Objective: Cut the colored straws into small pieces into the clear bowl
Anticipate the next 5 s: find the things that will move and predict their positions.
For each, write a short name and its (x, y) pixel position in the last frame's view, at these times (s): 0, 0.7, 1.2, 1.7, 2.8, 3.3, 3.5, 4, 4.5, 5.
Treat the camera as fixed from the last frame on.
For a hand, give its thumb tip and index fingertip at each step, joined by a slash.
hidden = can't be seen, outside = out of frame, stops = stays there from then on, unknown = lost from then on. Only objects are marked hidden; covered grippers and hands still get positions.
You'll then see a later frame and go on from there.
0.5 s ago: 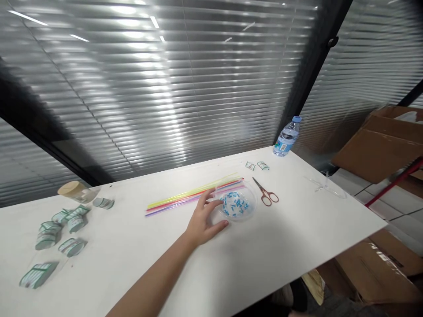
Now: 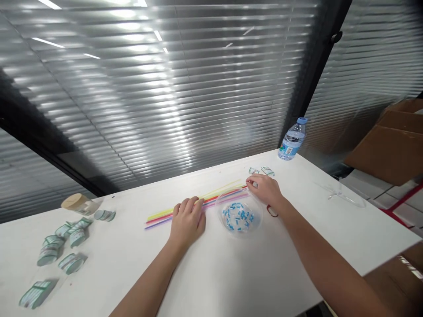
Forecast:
red straw: hidden (195, 195) (210, 168) (185, 116) (202, 144) (202, 153) (194, 159) (161, 237) (160, 243) (160, 243)
bunch of colored straws: (196, 204) (192, 198) stops
left hand: (201, 213)/(204, 202) (191, 204)/(194, 197) (195, 203)/(189, 186) (198, 205)/(197, 199) (199, 204)/(198, 196) (197, 204)/(196, 195) (197, 204)/(196, 194) (197, 203)/(194, 192) (197, 204)/(196, 196) (198, 204)/(196, 197)
right hand: (248, 182)/(246, 184) (246, 180)/(243, 181) (260, 168)/(257, 167) (245, 174)/(243, 177) (249, 175)/(247, 176) (250, 175)/(248, 175) (246, 177)/(244, 177) (234, 202)/(232, 204) (235, 176)/(232, 177) (238, 175)/(234, 174)

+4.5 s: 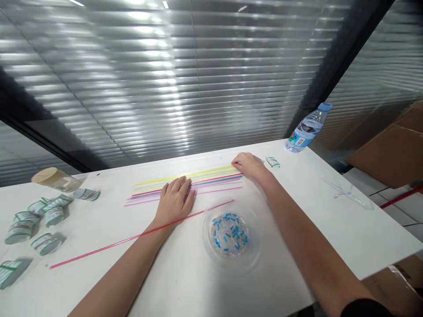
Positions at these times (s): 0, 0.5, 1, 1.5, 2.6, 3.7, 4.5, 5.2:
left hand: (192, 191)/(192, 182) (193, 191)/(192, 183) (194, 192)/(192, 183) (194, 192)/(191, 176) (193, 192)/(192, 184) (193, 192)/(192, 185) (188, 194)/(193, 193) (190, 201)/(189, 206)
right hand: (235, 164)/(233, 165) (240, 163)/(235, 162) (249, 177)/(245, 174) (250, 174)/(246, 174) (236, 170)/(233, 170) stops

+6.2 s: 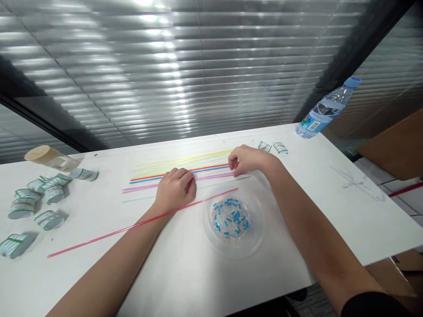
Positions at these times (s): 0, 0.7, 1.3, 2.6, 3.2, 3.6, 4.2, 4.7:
right hand: (238, 175)/(233, 171) (237, 173)/(234, 172) (236, 167)/(234, 168) (235, 170)/(232, 170) (236, 170)/(232, 170) (235, 166)/(232, 167) (237, 171)/(233, 171) (238, 171)/(234, 171)

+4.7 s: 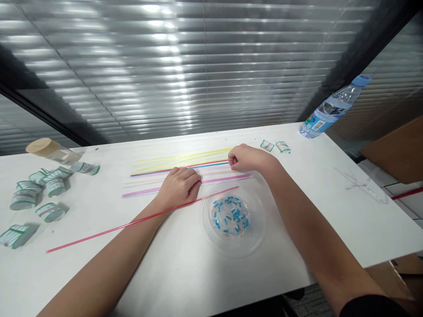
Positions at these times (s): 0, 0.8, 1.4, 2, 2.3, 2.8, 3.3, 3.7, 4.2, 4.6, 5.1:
left hand: (197, 182)/(201, 183) (200, 183)/(200, 183) (198, 182)/(198, 185) (198, 184)/(202, 184) (198, 184)/(202, 183) (190, 182)/(200, 175) (190, 180)/(200, 173) (205, 184)/(209, 171) (208, 187)/(203, 173) (208, 188)/(204, 175) (207, 186)/(205, 180)
right hand: (239, 169)/(235, 169) (234, 163)/(232, 164) (234, 164)/(231, 166) (234, 164)/(234, 167) (235, 166)/(233, 167) (232, 164)/(230, 166) (229, 173)/(228, 176) (248, 158)/(246, 159) (243, 162)/(242, 162) (237, 165)/(236, 166) (235, 165)/(236, 166)

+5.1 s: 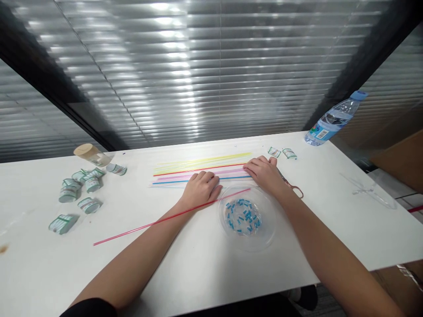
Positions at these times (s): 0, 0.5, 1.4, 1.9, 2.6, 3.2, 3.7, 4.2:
left hand: (221, 186)/(218, 182) (219, 183)/(216, 175) (213, 176)/(207, 160) (215, 176)/(208, 161) (215, 178)/(209, 165) stops
right hand: (246, 168)/(246, 169) (252, 162)/(250, 164) (265, 157)/(261, 156) (272, 157)/(268, 157) (267, 158)/(263, 158) (265, 158)/(258, 157) (259, 159)/(251, 153) (252, 160)/(247, 157)

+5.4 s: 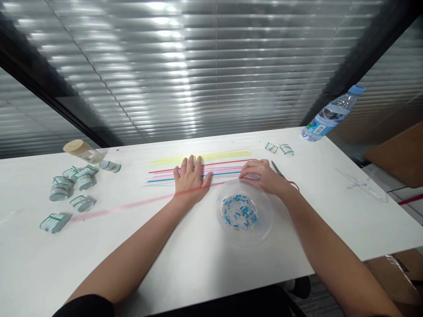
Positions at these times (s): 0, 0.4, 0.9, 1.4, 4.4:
red straw: (162, 198) (208, 141) (213, 164) (243, 158) (202, 164)
left hand: (210, 173)/(201, 158) (200, 178)/(202, 164) (152, 178)/(154, 171) (167, 177)/(171, 171) unknown
right hand: (241, 179)/(240, 180) (254, 167)/(250, 165) (271, 158)/(265, 157) (299, 155)/(294, 155) unknown

